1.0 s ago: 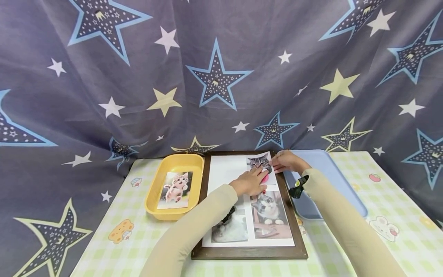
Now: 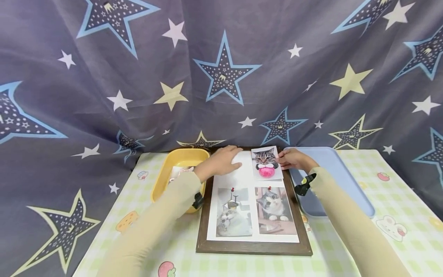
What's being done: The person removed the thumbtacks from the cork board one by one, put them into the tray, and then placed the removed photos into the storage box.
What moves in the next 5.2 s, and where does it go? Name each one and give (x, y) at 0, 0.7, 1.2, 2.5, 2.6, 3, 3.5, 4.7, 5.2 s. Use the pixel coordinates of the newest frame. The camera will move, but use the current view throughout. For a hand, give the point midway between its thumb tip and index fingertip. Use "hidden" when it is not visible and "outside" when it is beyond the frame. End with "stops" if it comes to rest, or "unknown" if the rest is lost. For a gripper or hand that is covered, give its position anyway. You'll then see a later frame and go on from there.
photo of tabby cat with pink yarn ball: (267, 164) (267, 164) (267, 165) (243, 155) (240, 155) (224, 157) (210, 162) (200, 170) (197, 171)
left hand: (236, 155) (173, 148) (160, 163) stops
right hand: (269, 159) (270, 158) (271, 159) (248, 150) (244, 150) (230, 150) (216, 155) (202, 162) (200, 161)

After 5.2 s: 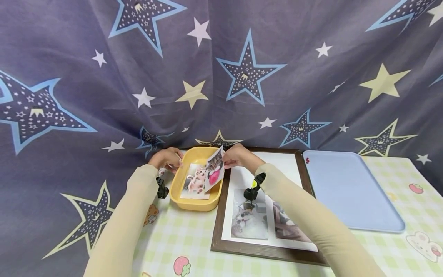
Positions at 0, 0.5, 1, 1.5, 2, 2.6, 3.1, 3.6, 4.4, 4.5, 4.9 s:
photo of tabby cat with pink yarn ball: (215, 170) (212, 171) (209, 173) (207, 174) (204, 175) (202, 176) (201, 178) (201, 179) stops
right hand: (217, 160) (216, 160) (213, 161) (211, 162) (210, 163) (206, 166) stops

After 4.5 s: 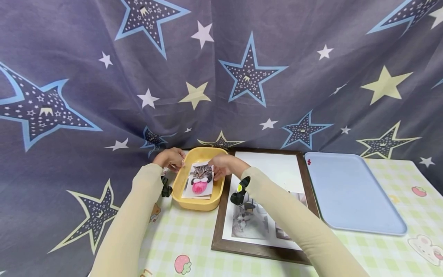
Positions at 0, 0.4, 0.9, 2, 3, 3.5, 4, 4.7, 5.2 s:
left hand: (180, 163) (180, 163) (180, 163) (182, 159) (257, 201) (257, 217) stops
right hand: (205, 167) (206, 166) (206, 167) (208, 161) (242, 176) (244, 188) stops

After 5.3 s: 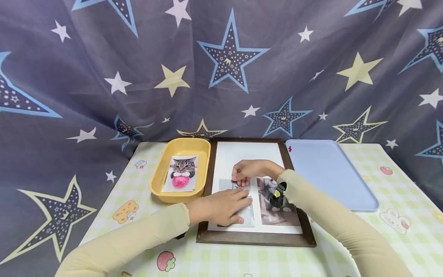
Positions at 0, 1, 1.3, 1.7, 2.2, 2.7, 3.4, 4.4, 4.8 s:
red thumbtack: (234, 180) (233, 180) (234, 179) (234, 177) (234, 173) (236, 171) stops

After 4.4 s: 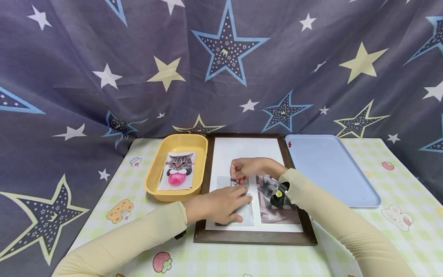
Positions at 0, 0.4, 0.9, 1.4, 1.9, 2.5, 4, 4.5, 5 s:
red thumbtack: (235, 168) (236, 168) (236, 168) (236, 168) (239, 172) (268, 157) (296, 147) stops
right hand: (228, 177) (228, 176) (228, 175) (228, 175) (234, 174) (263, 156) (290, 146) stops

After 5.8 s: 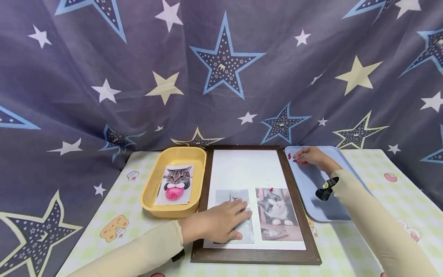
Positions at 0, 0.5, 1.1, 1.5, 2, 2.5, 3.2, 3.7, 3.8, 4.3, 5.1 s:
pale photo of white cat: (233, 216) (233, 216) (233, 216) (233, 216) (233, 216) (233, 216) (234, 215) (234, 214) (233, 214) (234, 212) (234, 193)
right hand: (289, 159) (287, 154) (255, 159) (240, 178) (236, 185) (235, 188) (235, 192) (237, 195) (237, 194) (238, 188) (244, 169)

